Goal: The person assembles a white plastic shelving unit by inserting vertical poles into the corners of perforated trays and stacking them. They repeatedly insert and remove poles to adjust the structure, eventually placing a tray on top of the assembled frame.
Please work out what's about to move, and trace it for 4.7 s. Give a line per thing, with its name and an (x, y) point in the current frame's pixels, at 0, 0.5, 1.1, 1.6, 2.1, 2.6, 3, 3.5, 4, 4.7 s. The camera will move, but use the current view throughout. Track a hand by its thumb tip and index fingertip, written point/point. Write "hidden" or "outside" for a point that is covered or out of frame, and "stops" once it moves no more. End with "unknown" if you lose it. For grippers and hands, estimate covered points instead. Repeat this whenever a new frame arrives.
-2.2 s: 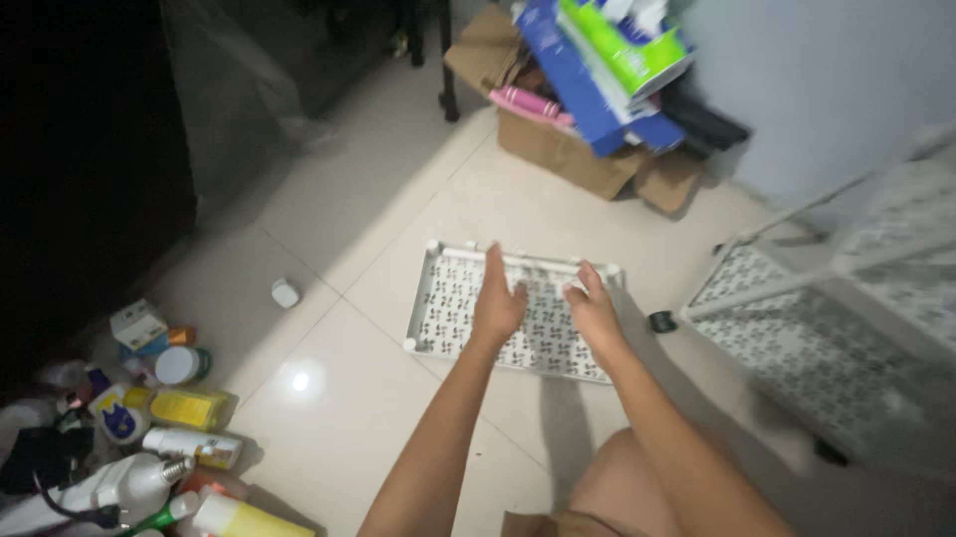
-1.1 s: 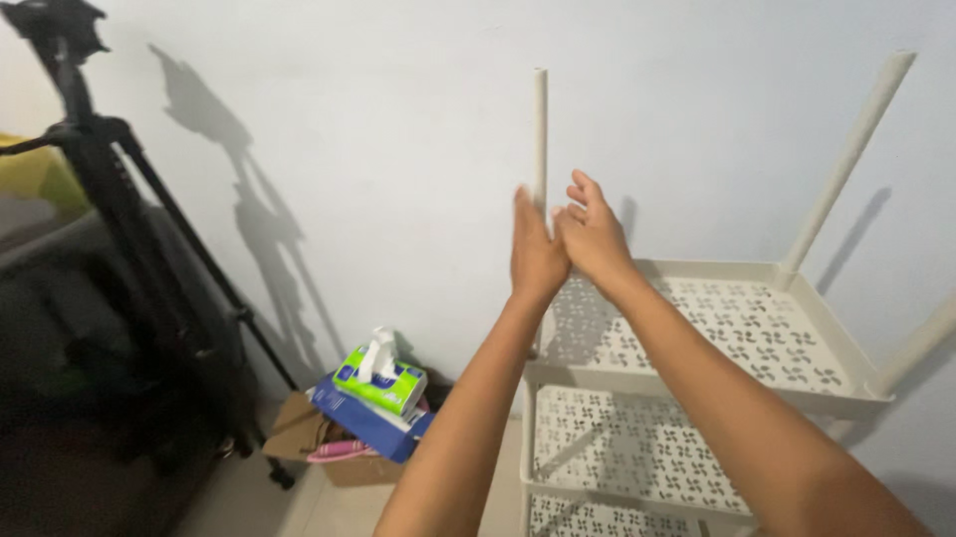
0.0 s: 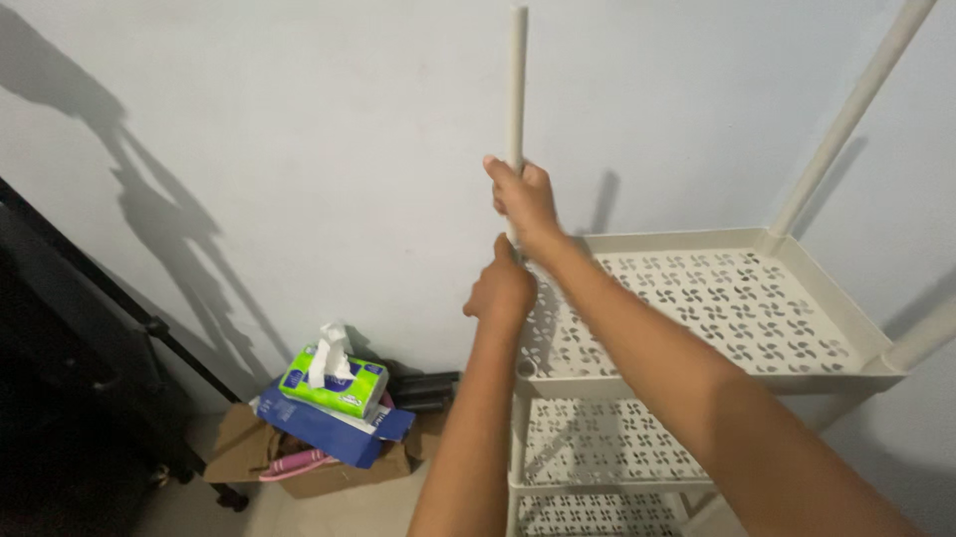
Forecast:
white plastic pole: (515, 127) (518, 115) (505, 114) (504, 115) (512, 120) (515, 128) (548, 91) (616, 148) (370, 295) outside
left hand: (520, 275)/(501, 235) (529, 263)/(502, 234) (517, 269)/(497, 237) (510, 277)/(493, 240) (513, 275)/(493, 234) (516, 275)/(496, 243) (516, 276)/(492, 236) (518, 242)/(509, 220) (178, 399)/(164, 367) outside
right hand: (487, 151)/(507, 178) (488, 147)/(504, 172) (469, 161)/(500, 187) (476, 160)/(503, 192) (482, 138)/(512, 177) (485, 163)/(507, 186) (522, 91)/(543, 130) (583, 143)/(578, 171) (497, 262)/(482, 249) outside

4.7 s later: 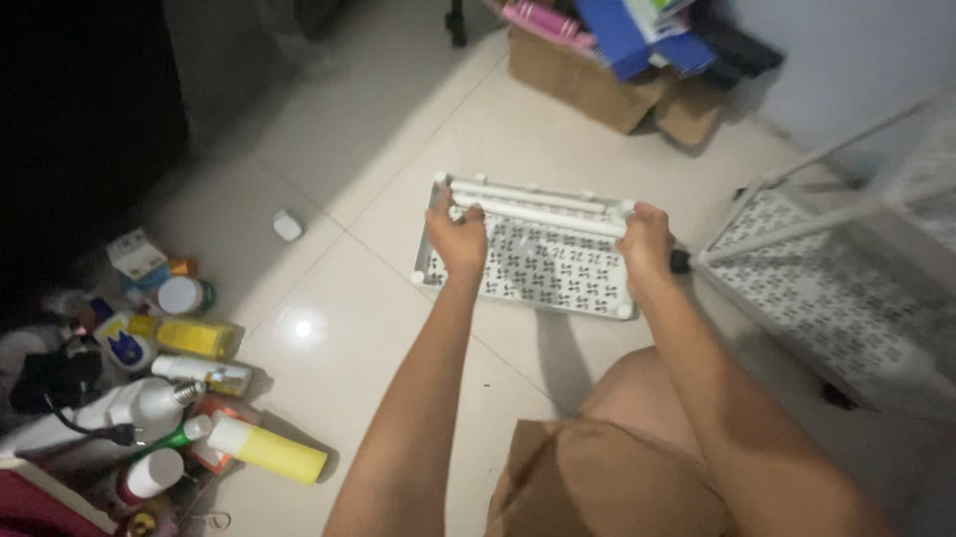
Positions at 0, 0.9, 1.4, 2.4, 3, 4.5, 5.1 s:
white plastic pole: (538, 215) (549, 199) stops
left hand: (474, 205)/(449, 186) (491, 222)/(463, 189) (732, 48)/outside outside outside outside outside
right hand: (634, 220)/(638, 206) (611, 228)/(627, 208) (756, 64)/(782, 13) unknown

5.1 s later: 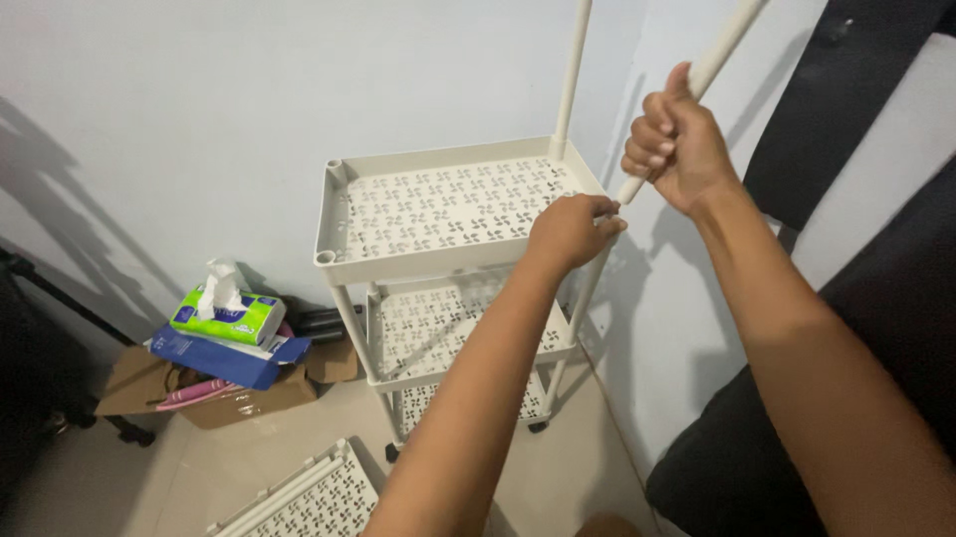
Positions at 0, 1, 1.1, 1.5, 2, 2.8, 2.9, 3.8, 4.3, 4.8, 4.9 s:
white plastic pole: (698, 87) (332, 411) (307, 433) (222, 509) outside hidden hidden hidden hidden hidden hidden
left hand: (627, 229)/(614, 211) outside outside outside outside (232, 488)/(186, 466) (205, 427)/(154, 399) (566, 232)/(525, 187) (561, 238)/(528, 192) stops

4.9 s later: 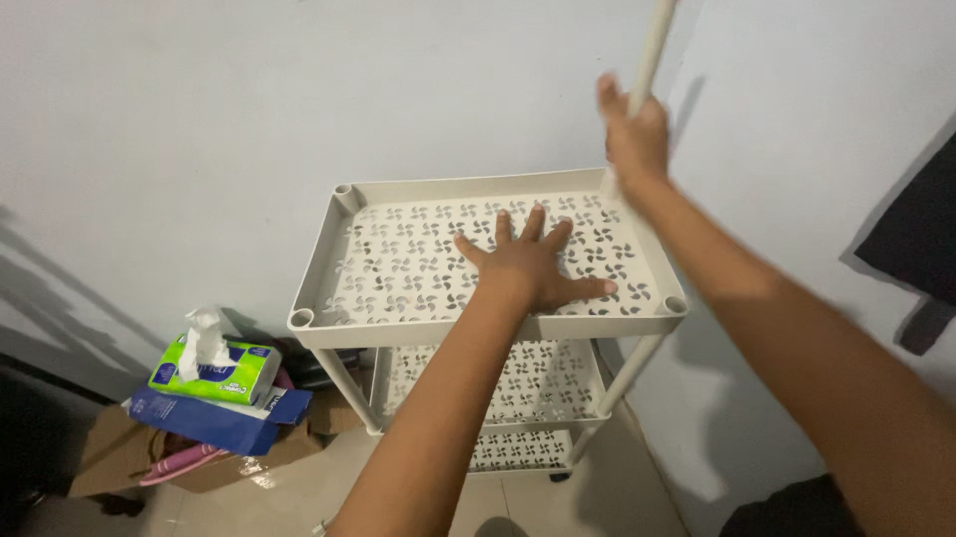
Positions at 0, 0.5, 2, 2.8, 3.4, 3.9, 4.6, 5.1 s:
white plastic pole: (644, 78) (605, 97) (394, 213) outside outside outside stops
left hand: (616, 295)/(569, 225) (582, 212)/(515, 134) (177, 216)/(80, 171) outside outside outside (312, 350)/(313, 351) (353, 353)/(346, 348)
right hand: (615, 79)/(627, 118) (614, 113)/(612, 117) (642, 126)/(615, 135) (367, 524)/(370, 516) outside outside/(374, 521) (468, 310)/(416, 294) (532, 333)/(456, 303)

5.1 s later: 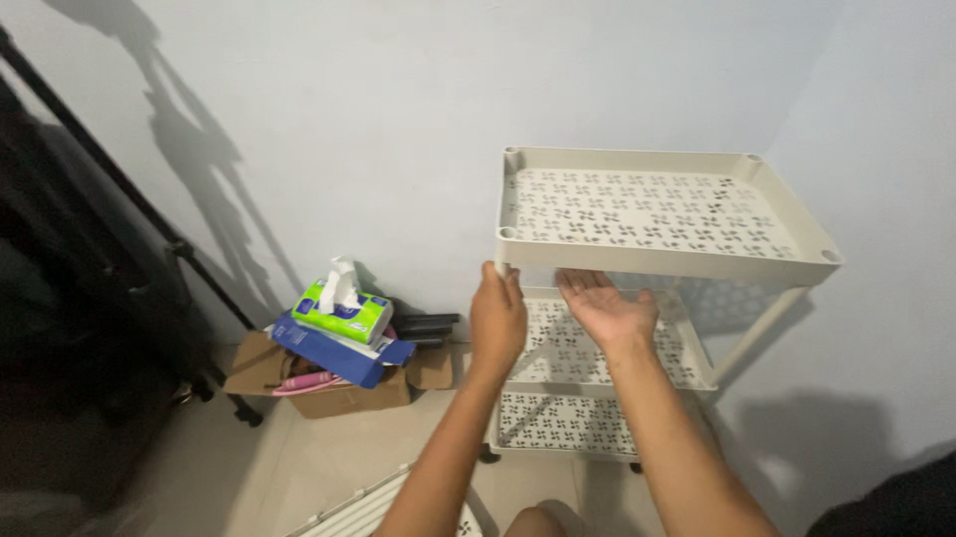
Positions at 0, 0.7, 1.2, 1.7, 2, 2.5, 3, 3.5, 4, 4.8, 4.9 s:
white perforated plastic tray: (657, 213) (657, 213) (657, 213) (618, 211) (629, 217) (671, 208) (654, 216) stops
left hand: (513, 273)/(505, 271) (453, 285)/(442, 264) (521, 308)/(519, 296) (516, 312)/(512, 298) (515, 319)/(512, 303) (560, 305)/(529, 266) (733, 275)/(744, 256) (530, 377)/(497, 348) (515, 383)/(507, 376) (801, 293)/(887, 250) (808, 292)/(883, 273)
right hand: (649, 291)/(582, 261) (559, 299)/(563, 294) (535, 311)/(541, 303) (513, 287)/(516, 281) (515, 296)/(515, 290) (683, 361)/(703, 358) (736, 358)/(736, 355) (655, 402)/(684, 376) (559, 407)/(537, 372) (674, 403)/(662, 377) (675, 402)/(660, 377)

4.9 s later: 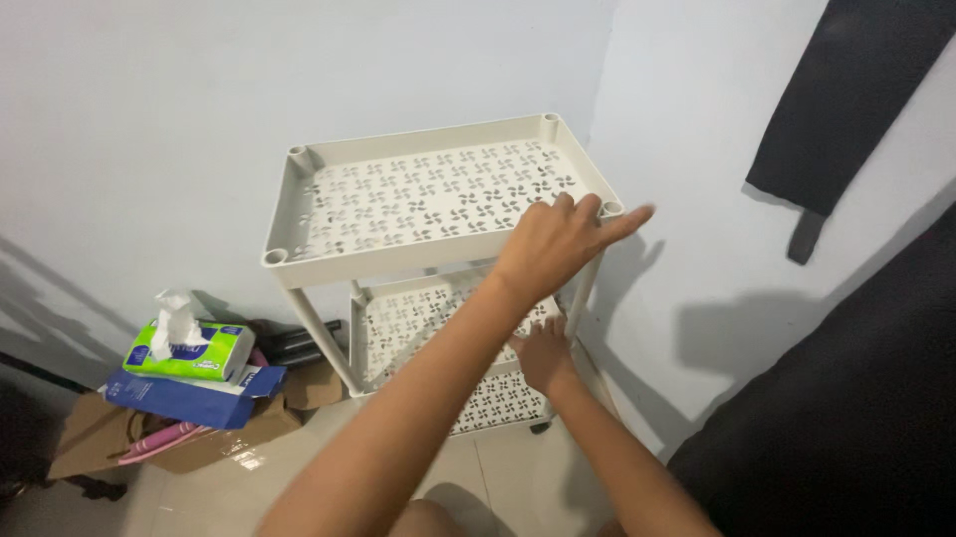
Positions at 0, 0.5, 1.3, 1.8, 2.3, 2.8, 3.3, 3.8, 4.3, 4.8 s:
white perforated plastic tray: (438, 197) (421, 191) (425, 196) (436, 197) (444, 192) (419, 185) (427, 208) (430, 210) (458, 200) (487, 191)
left hand: (581, 239)/(632, 210) (560, 204)/(604, 192) (559, 232)/(622, 196) (511, 253)/(549, 205) (595, 238)/(627, 208) (563, 186)/(609, 155) (570, 229)/(569, 215) (593, 225)/(575, 216) (262, 184)/(238, 156) (334, 212)/(310, 182)
right hand: (529, 357)/(515, 337) (534, 359)/(513, 333) (561, 325)/(558, 317) (569, 287)/(571, 276) (599, 232)/(587, 244) (628, 224)/(591, 252) (569, 176)/(545, 171) (604, 127)/(567, 131) (570, 172)/(574, 169) (419, 316)/(437, 323)

